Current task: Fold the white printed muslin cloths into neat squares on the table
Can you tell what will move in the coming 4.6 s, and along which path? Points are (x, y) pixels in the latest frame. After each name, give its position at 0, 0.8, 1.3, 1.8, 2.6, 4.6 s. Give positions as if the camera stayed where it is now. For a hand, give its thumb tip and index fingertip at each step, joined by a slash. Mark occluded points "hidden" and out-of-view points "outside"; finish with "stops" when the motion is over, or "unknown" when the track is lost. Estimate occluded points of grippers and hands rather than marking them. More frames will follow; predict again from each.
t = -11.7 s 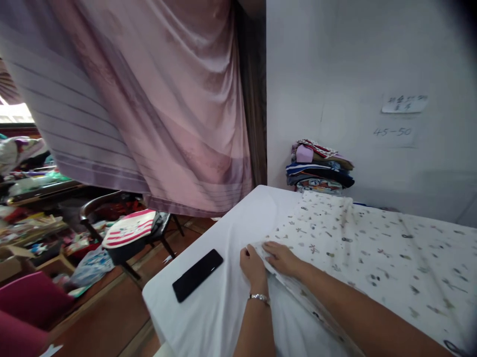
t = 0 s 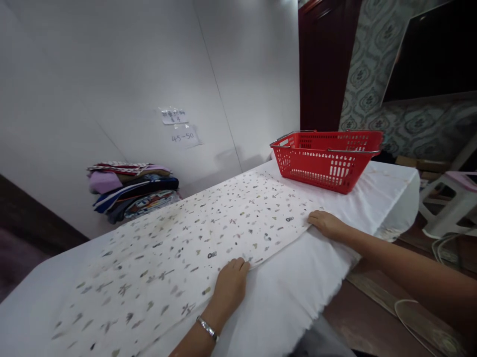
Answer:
white printed muslin cloth: (198, 236) (229, 233) (222, 233) (213, 236) (212, 236) (199, 241)
left hand: (238, 275)/(248, 272) (265, 281)/(267, 276) (254, 289)/(258, 278) (220, 307)/(223, 299) (178, 345)/(190, 326) outside

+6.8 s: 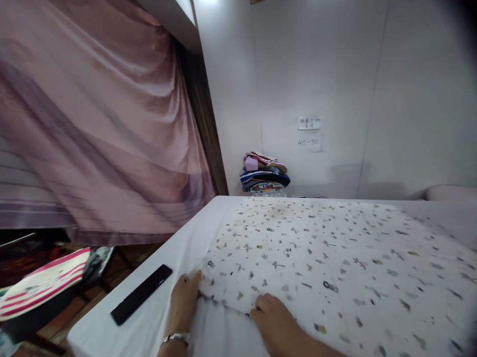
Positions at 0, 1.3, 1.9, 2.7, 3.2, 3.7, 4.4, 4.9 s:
white printed muslin cloth: (328, 253) (324, 239) (352, 256) (382, 252) (416, 271) (424, 261) (410, 270) (409, 271)
left hand: (198, 272)/(197, 281) (189, 272)/(187, 277) (429, 338)/(423, 330) (368, 312)/(390, 294) (415, 351)/(404, 331) (362, 307)/(380, 303) (352, 321)/(368, 335) (345, 323)/(360, 328)
right hand: (261, 329)/(253, 325) (303, 251)/(304, 242) unknown

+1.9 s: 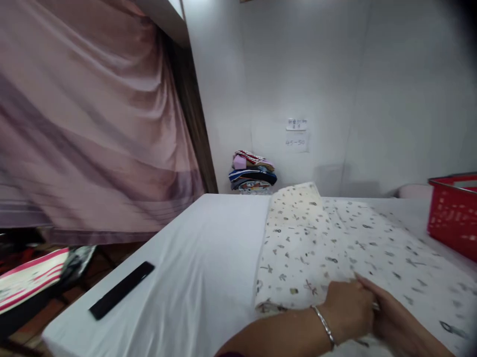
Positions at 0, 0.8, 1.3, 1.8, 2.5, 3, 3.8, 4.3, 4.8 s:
white printed muslin cloth: (320, 248) (343, 243) (370, 259) (376, 250) (366, 258) (366, 260) (367, 264) (348, 254) (317, 263)
left hand: (372, 312)/(370, 307) (328, 295)/(347, 279) (361, 324)/(355, 308) (323, 291)/(339, 287) (315, 303)/(327, 314) (309, 305)/(321, 309) (309, 308)/(306, 290) (250, 236)/(250, 231) (282, 304)/(287, 285)

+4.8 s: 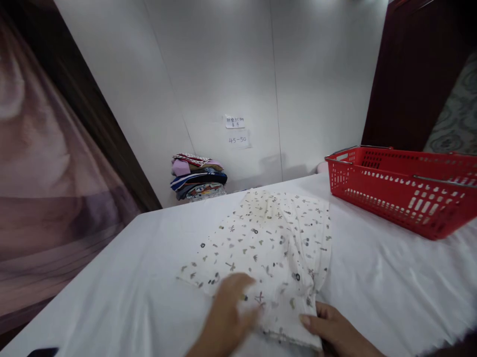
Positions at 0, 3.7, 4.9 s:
left hand: (243, 301)/(245, 280) (309, 353)/(315, 348) outside/(314, 356)
right hand: (302, 319)/(294, 325) (322, 219)/(324, 206) (319, 238)/(324, 224)

